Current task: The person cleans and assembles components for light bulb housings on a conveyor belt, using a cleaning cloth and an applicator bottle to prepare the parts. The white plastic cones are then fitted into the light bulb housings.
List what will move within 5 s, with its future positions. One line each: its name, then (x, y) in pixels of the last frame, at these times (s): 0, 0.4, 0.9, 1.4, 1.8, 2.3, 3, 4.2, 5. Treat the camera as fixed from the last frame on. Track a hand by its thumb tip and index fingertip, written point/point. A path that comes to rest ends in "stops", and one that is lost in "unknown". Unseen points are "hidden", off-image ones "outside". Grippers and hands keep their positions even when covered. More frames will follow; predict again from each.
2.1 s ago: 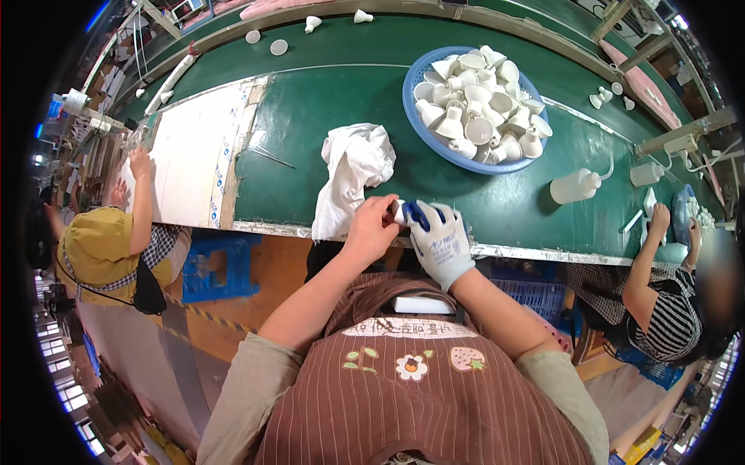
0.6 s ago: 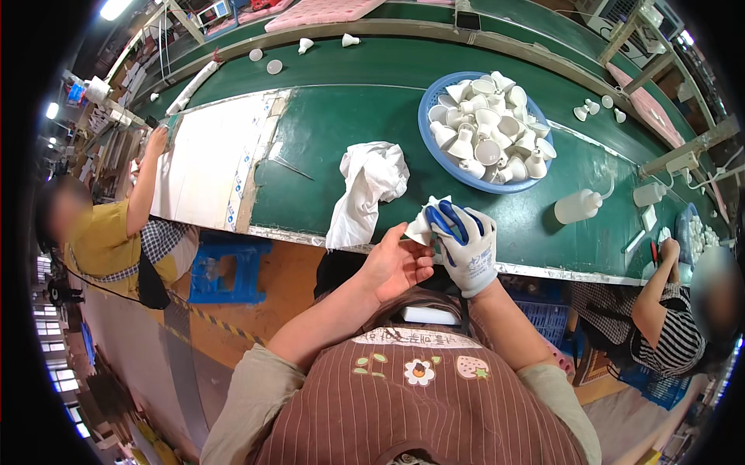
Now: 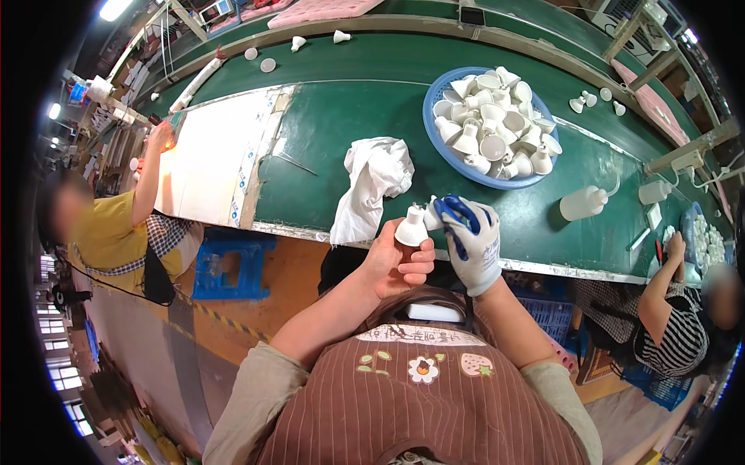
white cleaning cloth: (372, 181) (372, 181) (372, 181) (372, 181) (372, 181) (354, 207) (387, 203) (443, 234) (440, 240)
white cone-shaped bulb housing: (411, 228) (418, 245) (374, 216) (332, 212) (326, 212) (309, 216) (370, 227) (342, 37) (342, 37)
white cone-shaped bulb housing: (433, 215) (425, 218) (501, 165) (509, 165) (485, 169) stops
left hand: (405, 215)/(421, 247) (411, 220)/(415, 267) (364, 202)/(383, 238) (328, 202)/(347, 227) (322, 205)/(347, 226) (294, 213)/(313, 215) (369, 229)/(360, 209) (456, 98)/(444, 79) (406, 169)/(399, 135)
right hand: (450, 232)/(439, 208) (450, 228)/(435, 206) (500, 182)/(501, 156) (506, 180)/(506, 165) (496, 178)/(502, 146) (361, 192)/(355, 167) (390, 188)/(382, 192) (452, 241)/(463, 210) (451, 237)/(455, 217)

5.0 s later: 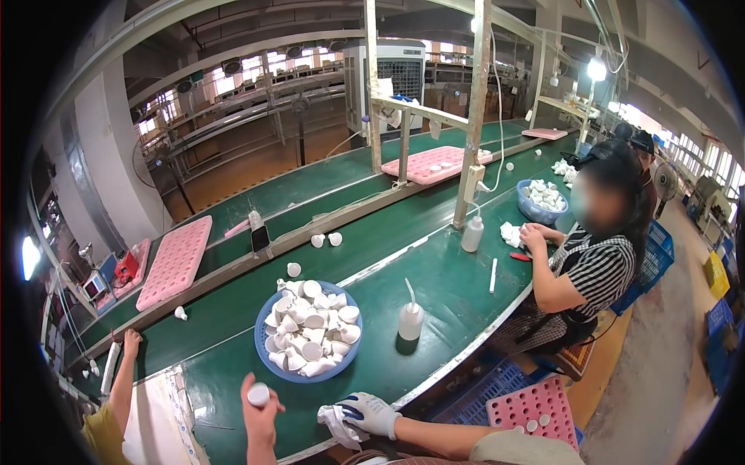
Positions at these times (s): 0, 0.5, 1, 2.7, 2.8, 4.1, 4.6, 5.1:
white cleaning cloth: (340, 425) (306, 451) (302, 439) (326, 433) (326, 433) (322, 431) (323, 432) (276, 440)
white cone-shaped bulb housing: (258, 395) hidden hidden (290, 439) (292, 439) (289, 440) (292, 443) hidden
left hand: (277, 400)/(258, 379) (296, 429)/(307, 420) (330, 431)/(324, 416) (299, 433)/(292, 426) (289, 429)/(292, 430) (283, 431)/(281, 429) (272, 426)/(290, 428) (260, 435)/(282, 429)
right hand: (345, 419)/(338, 404) (303, 443)/(293, 425) (302, 424)/(292, 408) (322, 414)/(321, 401) (323, 413)/(322, 400) (320, 413)/(319, 399) (321, 413)/(320, 399) (286, 446)/(277, 429)

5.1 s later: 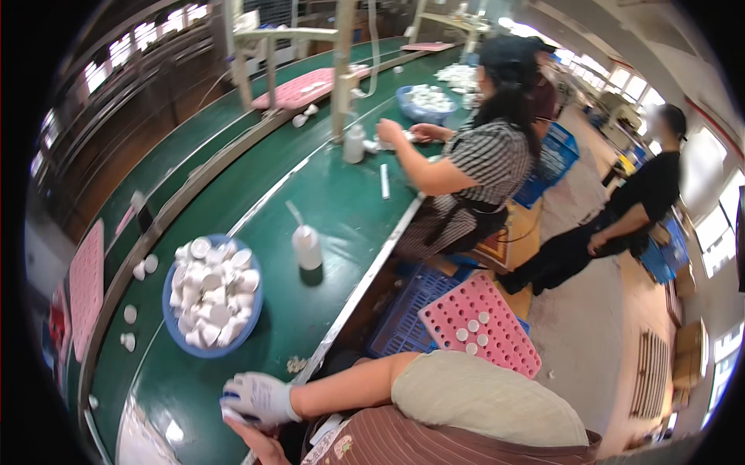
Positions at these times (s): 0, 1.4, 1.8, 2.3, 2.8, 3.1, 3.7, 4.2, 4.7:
white cleaning cloth: (236, 416) (226, 400) (226, 400) (226, 400) (226, 400) (226, 400) (226, 400) (226, 400) (219, 400)
white cone-shaped bulb housing: (231, 331) (272, 374) (264, 370) (253, 376) (250, 385) (255, 387) (243, 315) stops
white cone-shaped bulb housing: hidden (246, 396) (244, 398) (246, 401) (240, 413) (237, 418) (208, 438) (198, 455) (197, 446)
left hand: (224, 417)/(240, 400) (293, 389)/(270, 376) (290, 389)/(272, 380) (265, 386)/(286, 382) (263, 389)/(288, 398) (258, 390)/(287, 407) (239, 408)/(267, 420) (220, 434)/(240, 425) (225, 432)/(231, 425)
right hand: (249, 418)/(233, 404) (305, 365)/(285, 361) (301, 360)/(278, 360) (296, 371)/(269, 373) (289, 379)/(262, 380) (287, 378)/(261, 375) (262, 312)/(245, 302) (245, 342)/(217, 325) (236, 407)/(219, 399)

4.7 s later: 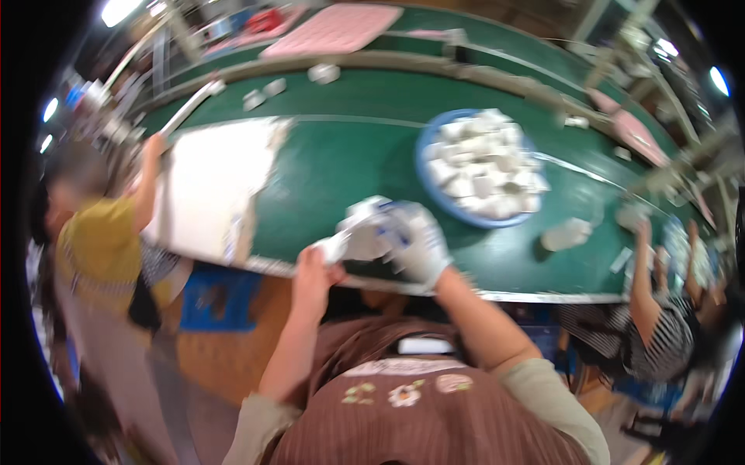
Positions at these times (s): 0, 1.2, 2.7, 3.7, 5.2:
white cleaning cloth: (368, 230) (439, 267) (425, 264) (385, 236) (418, 285)
white cone-shaped bulb housing: (332, 248) (271, 91) stops
white cone-shaped bulb housing: hidden hidden (401, 120) hidden (694, 335)
left hand: (318, 249)/(327, 249) (378, 120)/(373, 107) (390, 128)/(396, 127) (407, 278)/(407, 258) (684, 372)/(698, 339)
right hand: (369, 250)/(364, 228) (436, 278)/(445, 256) (435, 276)/(443, 254) (389, 244)/(395, 231) (424, 263)/(434, 240)

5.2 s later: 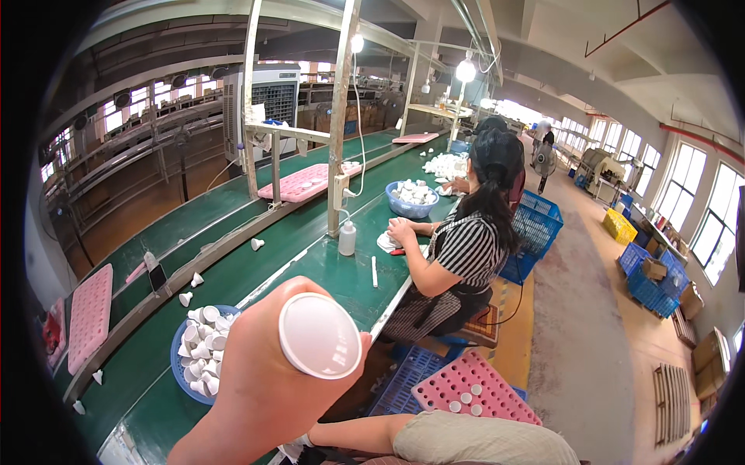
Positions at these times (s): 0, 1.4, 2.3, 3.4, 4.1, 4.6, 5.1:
white cleaning cloth: (291, 449) (230, 454) (215, 444) stops
white cone-shaped bulb housing: (237, 383) (237, 383) (256, 412) (265, 420) (266, 434) (242, 381) (239, 380)
white cone-shaped bulb housing: (319, 336) outside (255, 446) (259, 444) (256, 451) (246, 453) (235, 462)
left hand: (371, 348)/(334, 327) (278, 464)/(260, 457) (274, 451)/(250, 441) (259, 451)/(272, 449) (251, 448)/(275, 458) (246, 452)/(269, 458) (237, 464)/(254, 461)
right hand: (266, 437)/(256, 418) (226, 452)/(210, 430) (271, 418)/(246, 402) (281, 424)/(262, 423) (280, 434)/(255, 429) (253, 394)/(232, 383) (244, 389)/(221, 369)

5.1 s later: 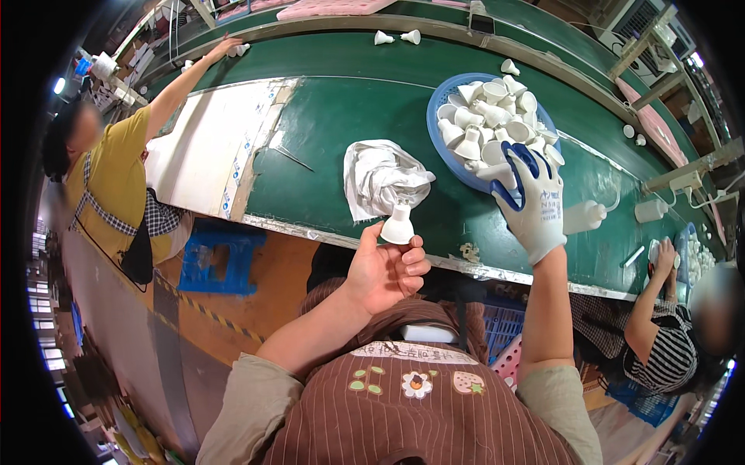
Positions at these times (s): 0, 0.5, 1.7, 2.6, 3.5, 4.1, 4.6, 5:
white cleaning cloth: (385, 178) (375, 181) (414, 210) (442, 244) (440, 242) (410, 216) (420, 199) (427, 210)
white cone-shaped bulb housing: (398, 226) (341, 221) (398, 239) (403, 55) stops
white cone-shaped bulb housing: hidden hidden hidden hidden (487, 124) (451, 199) (427, 247) (412, 246)
left hand: (387, 222)/(411, 244) (341, 229)/(347, 224) (412, 241)/(411, 230) (497, 89)/(489, 61) (485, 137)/(489, 115) (432, 256)/(431, 233) (437, 259)/(433, 236) (434, 257)/(425, 242)
right hand: (497, 189)/(506, 151) (385, 197)/(386, 171) (423, 220)/(427, 212) (448, 244)/(460, 223) (448, 245)/(460, 224) (416, 219)/(418, 204) (419, 207)/(427, 188) (432, 210)/(439, 191)

